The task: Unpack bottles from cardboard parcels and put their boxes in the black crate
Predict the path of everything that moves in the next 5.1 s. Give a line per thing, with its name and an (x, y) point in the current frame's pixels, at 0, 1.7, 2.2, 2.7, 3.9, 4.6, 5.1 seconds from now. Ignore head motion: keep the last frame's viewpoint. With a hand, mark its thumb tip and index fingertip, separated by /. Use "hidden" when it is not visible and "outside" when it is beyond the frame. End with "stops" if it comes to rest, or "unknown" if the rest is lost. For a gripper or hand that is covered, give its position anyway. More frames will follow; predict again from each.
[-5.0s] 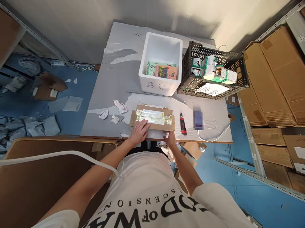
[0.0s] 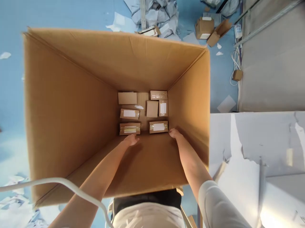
cardboard parcel with white label: (159, 127) (156, 127) (155, 123) (165, 165) outside outside outside
right hand: (169, 135)/(168, 133) (163, 127)/(164, 123) (166, 124)/(168, 118) (208, 184)/(207, 154) outside outside outside

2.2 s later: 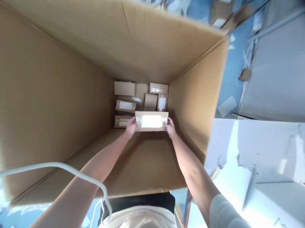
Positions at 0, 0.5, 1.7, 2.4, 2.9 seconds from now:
cardboard parcel with white label: (152, 121) (155, 196) outside outside outside
left hand: (138, 125)/(138, 117) outside/(84, 197) outside outside outside
right hand: (164, 124)/(167, 117) (207, 224)/(211, 185) outside outside outside

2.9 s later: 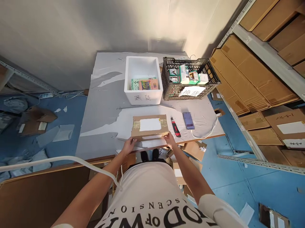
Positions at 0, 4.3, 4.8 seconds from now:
left hand: (137, 139)/(138, 138) (134, 134)/(134, 139) (135, 128)/(135, 136)

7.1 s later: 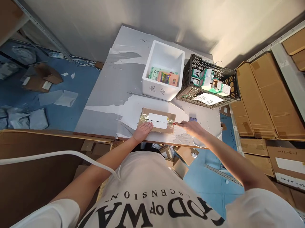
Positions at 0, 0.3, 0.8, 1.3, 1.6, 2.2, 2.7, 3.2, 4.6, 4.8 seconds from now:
red and black utility knife: (180, 124) (185, 126) (183, 131) (183, 133) (183, 137) (182, 141) (177, 111) (182, 118) (181, 128) (182, 129)
left hand: (150, 130)/(154, 127) (151, 131)/(155, 127) (155, 134)/(155, 113) (154, 133)/(155, 113) (154, 133)/(155, 114) (147, 110)/(146, 106) (142, 127)/(141, 127) (144, 120)/(141, 116) (154, 127)/(155, 110) (155, 128)/(155, 112)
right hand: (186, 128)/(174, 123) (195, 132)/(182, 126) (182, 134)/(182, 128) (182, 138)/(181, 131) (181, 144)/(179, 135) (179, 140)/(178, 139) (175, 107)/(175, 109) (176, 120)/(176, 119) (176, 132)/(178, 124) (176, 133)/(177, 124)

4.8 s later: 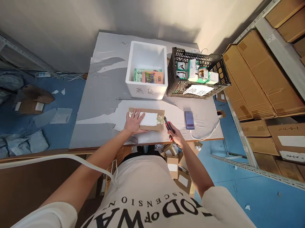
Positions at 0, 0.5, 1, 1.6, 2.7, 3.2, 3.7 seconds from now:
red and black utility knife: (169, 127) (169, 129) (178, 131) (170, 123) (161, 128) stops
left hand: (147, 130)/(144, 113) (146, 130)/(144, 114) (147, 129)/(145, 113) (148, 134)/(150, 125) (132, 131)/(133, 111) (125, 126)/(133, 114) (145, 126)/(145, 126)
right hand: (169, 131)/(170, 122) (172, 135)/(170, 126) (178, 137)/(181, 128) (172, 124)/(175, 117) (151, 128)/(149, 117) (157, 139)/(153, 132) (151, 122)/(151, 123)

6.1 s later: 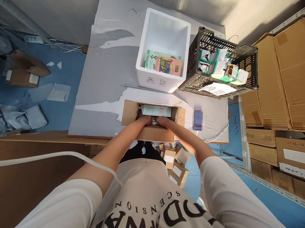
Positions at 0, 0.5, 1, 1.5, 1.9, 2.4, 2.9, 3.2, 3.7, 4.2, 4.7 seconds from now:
cardboard parcel with white label: (155, 120) (155, 120) (155, 120) (155, 120) (155, 118) (153, 115) (148, 101) (149, 103) stops
white packing paper bunch: (154, 120) (157, 115) (106, 113) (104, 123) (107, 122) stops
green and white bottle box: (156, 111) (156, 111) (156, 111) (156, 111) (161, 112) (150, 111) (180, 125) (168, 130) (169, 129) (169, 131) (167, 131)
left hand: (152, 125)/(151, 123) (153, 120)/(152, 121) (100, 117)/(98, 113) (98, 120)/(89, 114) (152, 137)/(150, 127) (145, 129)/(144, 126) (139, 111)/(140, 107) (158, 131)/(163, 123) (166, 127)/(168, 121) (164, 131)/(168, 131) (168, 139)/(166, 135)
right hand: (157, 120)/(157, 123) (161, 121)/(160, 121) (101, 119)/(102, 115) (105, 138)/(104, 130) (146, 113)/(142, 111) (147, 118)/(143, 112) (180, 136)/(185, 133) (167, 137)/(170, 133) (177, 132)/(173, 127) (176, 135)/(170, 130) (170, 134)/(171, 132)

